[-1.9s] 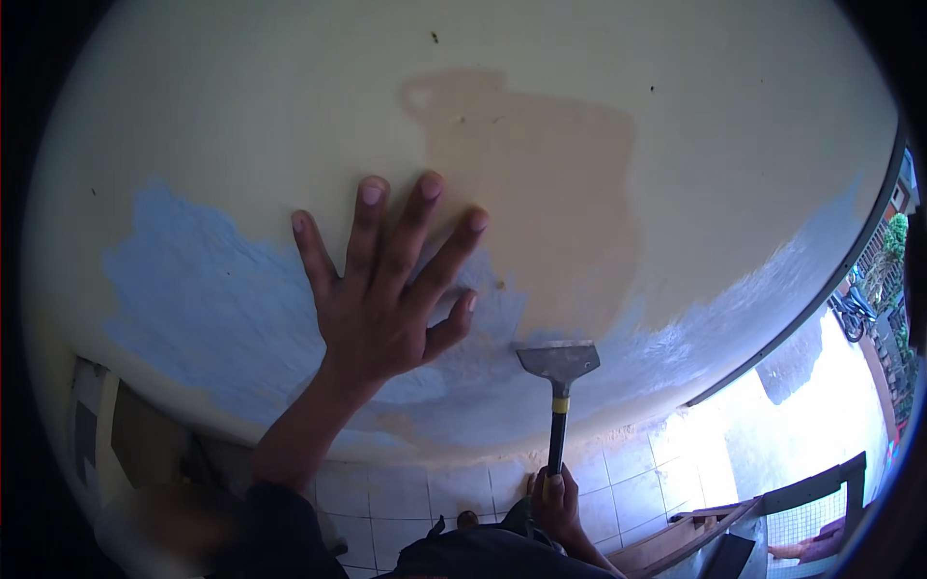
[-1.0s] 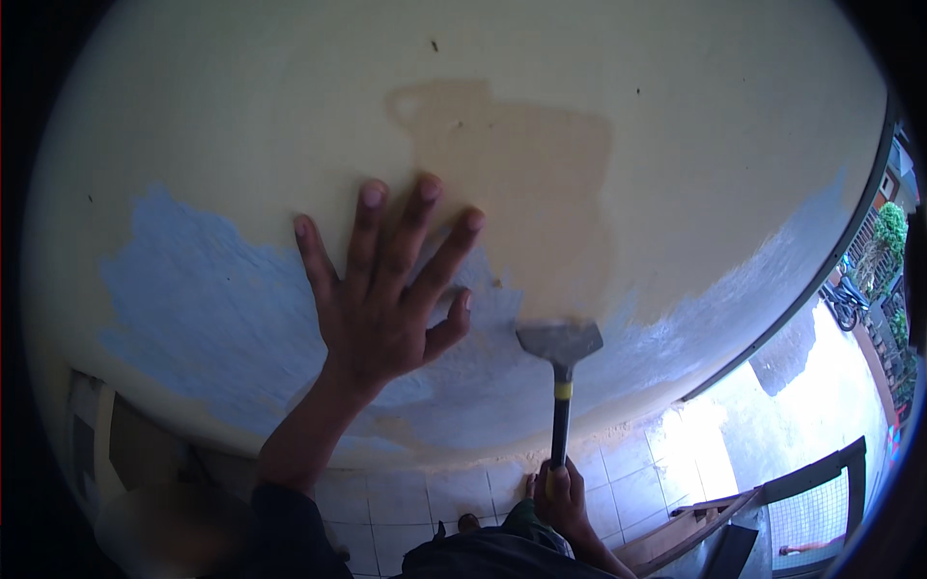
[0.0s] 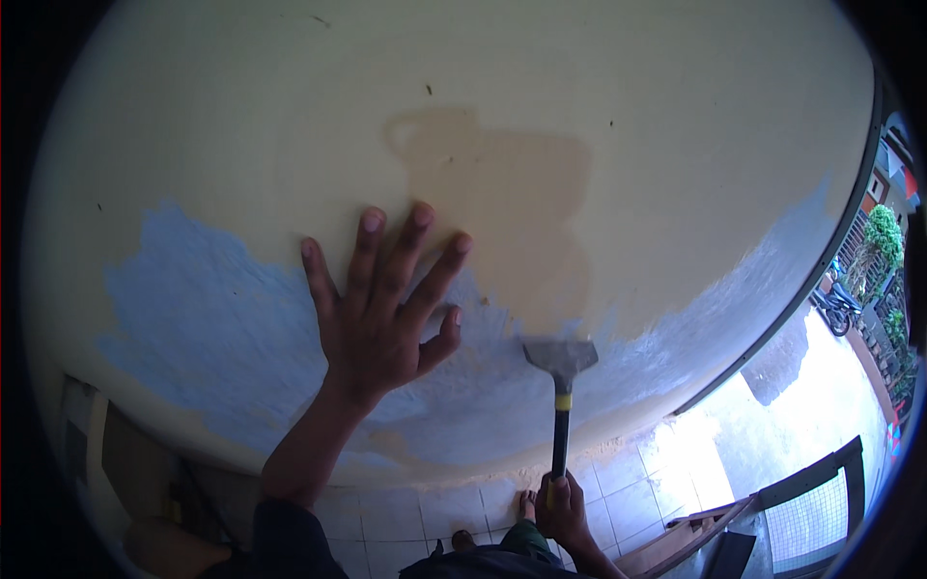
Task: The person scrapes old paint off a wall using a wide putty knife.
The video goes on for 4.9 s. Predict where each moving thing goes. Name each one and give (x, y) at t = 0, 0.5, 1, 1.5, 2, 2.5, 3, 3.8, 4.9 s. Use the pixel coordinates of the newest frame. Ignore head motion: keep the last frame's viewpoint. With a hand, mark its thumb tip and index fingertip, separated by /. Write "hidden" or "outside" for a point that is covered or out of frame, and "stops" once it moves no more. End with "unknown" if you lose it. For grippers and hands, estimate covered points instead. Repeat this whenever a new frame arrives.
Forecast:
wide scraper with black and yellow handle: (563, 402) (583, 348) (575, 366) (590, 394) (592, 383) (603, 339) (600, 373) (583, 404) (565, 388)
left hand: (447, 304)/(453, 238) (442, 312)/(445, 245) (440, 306)/(441, 239) (460, 308)/(465, 244) (467, 306)/(482, 244) (482, 296)/(507, 238) (492, 315)/(521, 258) (471, 314)/(487, 254) (473, 316)/(483, 257)
right hand: (561, 473)/(542, 488) (574, 441)/(559, 457) (569, 448)/(554, 465) (583, 459)/(570, 474) (576, 476)/(576, 468) (584, 440)/(570, 453) (593, 456)/(583, 478) (582, 473)/(571, 492) (574, 460)/(566, 476)

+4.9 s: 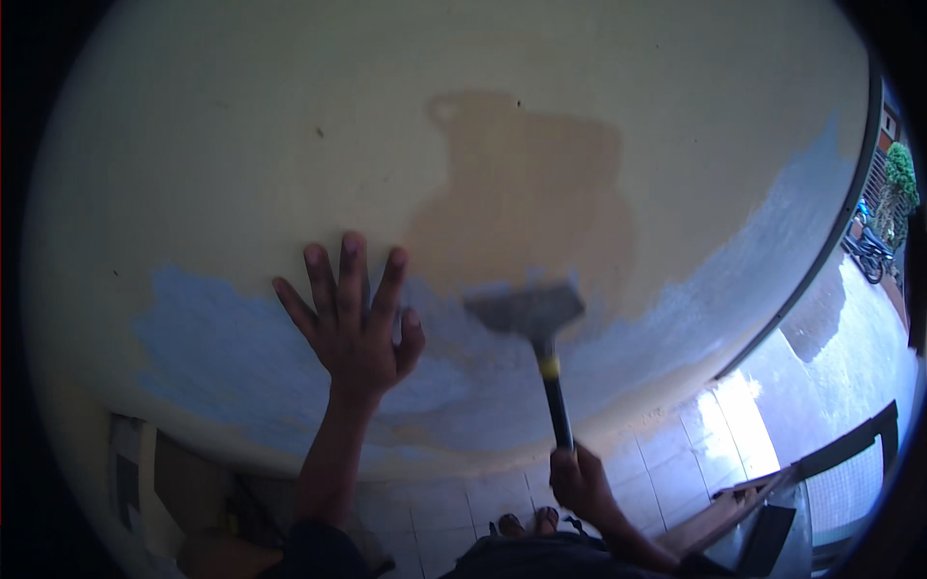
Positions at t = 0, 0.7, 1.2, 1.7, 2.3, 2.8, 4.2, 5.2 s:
wide scraper with black and yellow handle: (549, 368) (557, 354) (528, 387) (544, 323) (544, 379) (534, 318) (530, 359) (538, 360)
left hand: (407, 307)/(404, 249) (397, 376)/(311, 324) (418, 356)/(344, 286) (418, 355)/(345, 287) (429, 356)/(359, 288) (419, 353)/(347, 286) (419, 367)/(345, 302) (419, 362)/(344, 299)
right hand: (559, 444)/(556, 460) (554, 458)/(535, 460) (547, 480)/(517, 463) (561, 454)/(529, 443) (562, 473)/(531, 463) (557, 446)/(522, 436) (562, 464)/(530, 458) (563, 463)/(528, 457)

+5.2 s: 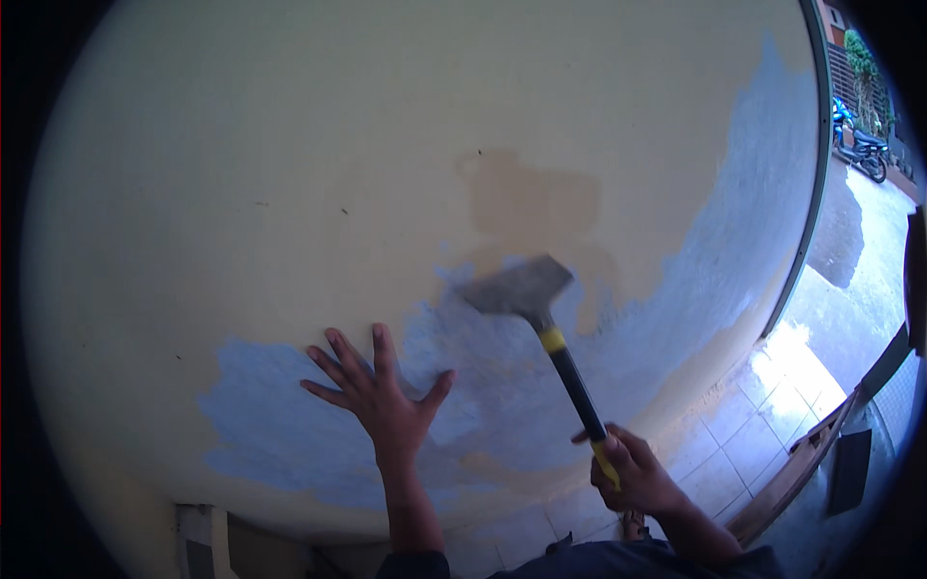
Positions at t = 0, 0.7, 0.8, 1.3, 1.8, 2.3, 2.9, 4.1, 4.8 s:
wide scraper with black and yellow handle: (552, 340) (559, 344) (568, 353) (539, 307) (586, 333) (563, 323) (527, 282) (547, 279) (520, 281)
right hand: (598, 429)/(568, 434) (616, 434)/(584, 444) (616, 430)/(584, 440) (618, 414)/(584, 422) (640, 417)/(606, 428) (625, 422)/(593, 432) (607, 403)/(576, 411) (628, 393)/(596, 403) (606, 399)/(579, 407)

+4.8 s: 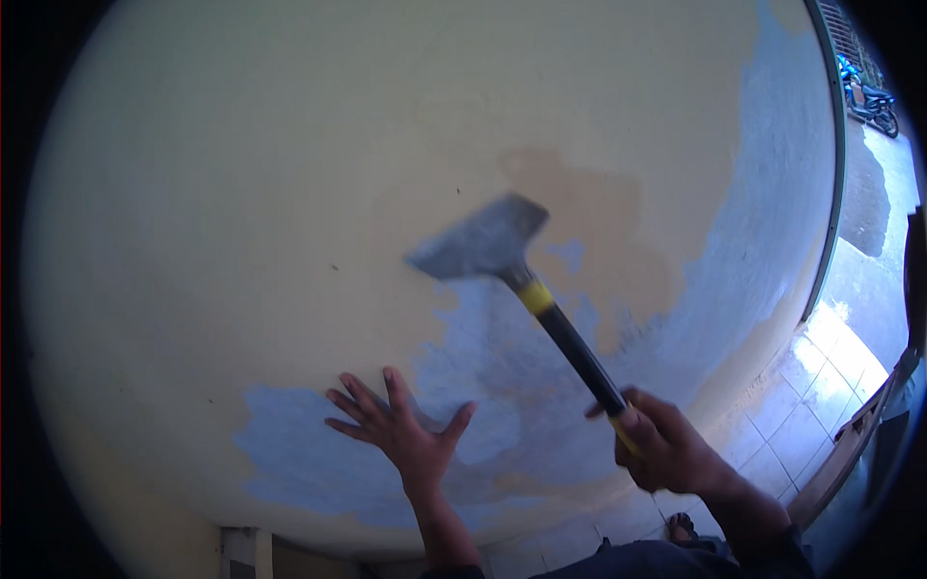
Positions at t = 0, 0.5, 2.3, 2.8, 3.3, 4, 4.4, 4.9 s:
wide scraper with black and yellow handle: (536, 298) (584, 367) (522, 282) (645, 370) (603, 292) (680, 378) (681, 389) (657, 383)
right hand: (635, 423)/(607, 431) (648, 449)/(625, 456) (622, 416)/(587, 425) (678, 438)/(649, 454) (660, 398)/(646, 427) (716, 443)/(718, 469) (718, 450)/(695, 469) (700, 444)/(673, 463)

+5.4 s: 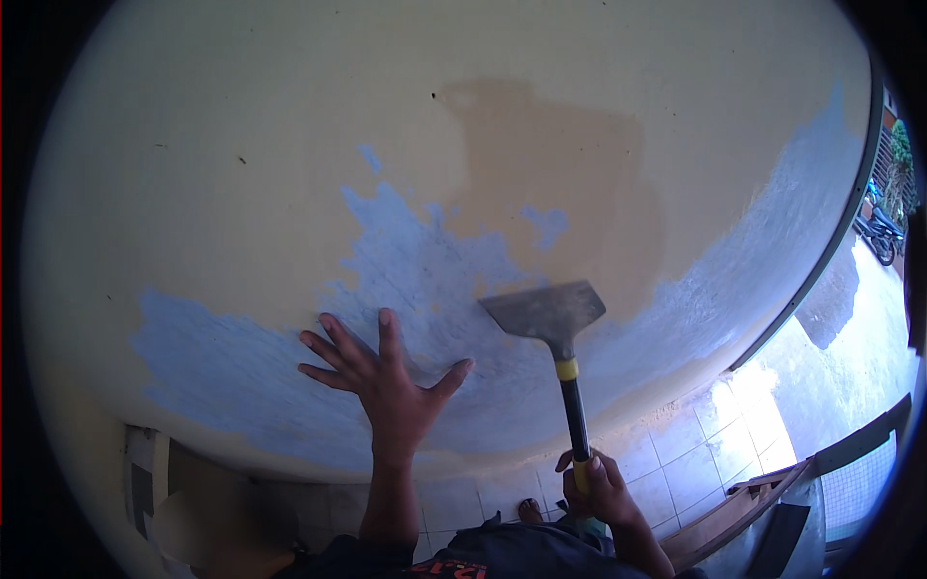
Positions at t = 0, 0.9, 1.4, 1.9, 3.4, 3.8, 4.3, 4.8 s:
wide scraper with black and yellow handle: (566, 369) (590, 364) (612, 370) (619, 348) (583, 401) (594, 386) (585, 396) (596, 397)
right hand: (593, 457)/(559, 466) (617, 444)/(583, 461) (632, 447)/(597, 463) (638, 440)/(600, 455) (605, 463)/(574, 471) (616, 457)/(582, 463) (609, 456)/(578, 462) (616, 457)/(587, 464)

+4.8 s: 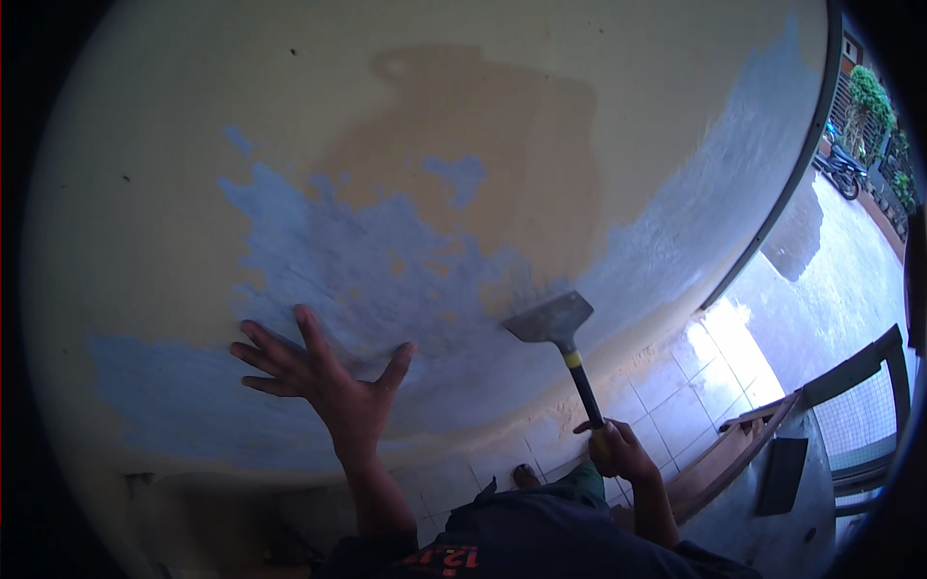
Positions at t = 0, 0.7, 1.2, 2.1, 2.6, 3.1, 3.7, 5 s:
wide scraper with black and yellow handle: (572, 359) (568, 348) (552, 362) (557, 343) (562, 352) (560, 348) (563, 351) (559, 335)
right hand: (604, 419)/(575, 429) (602, 414)/(570, 423) (589, 424)/(560, 429) (598, 423)/(564, 438) (597, 422)/(575, 456) (593, 423)/(578, 449) (598, 415)/(593, 442) (600, 402)/(593, 435)

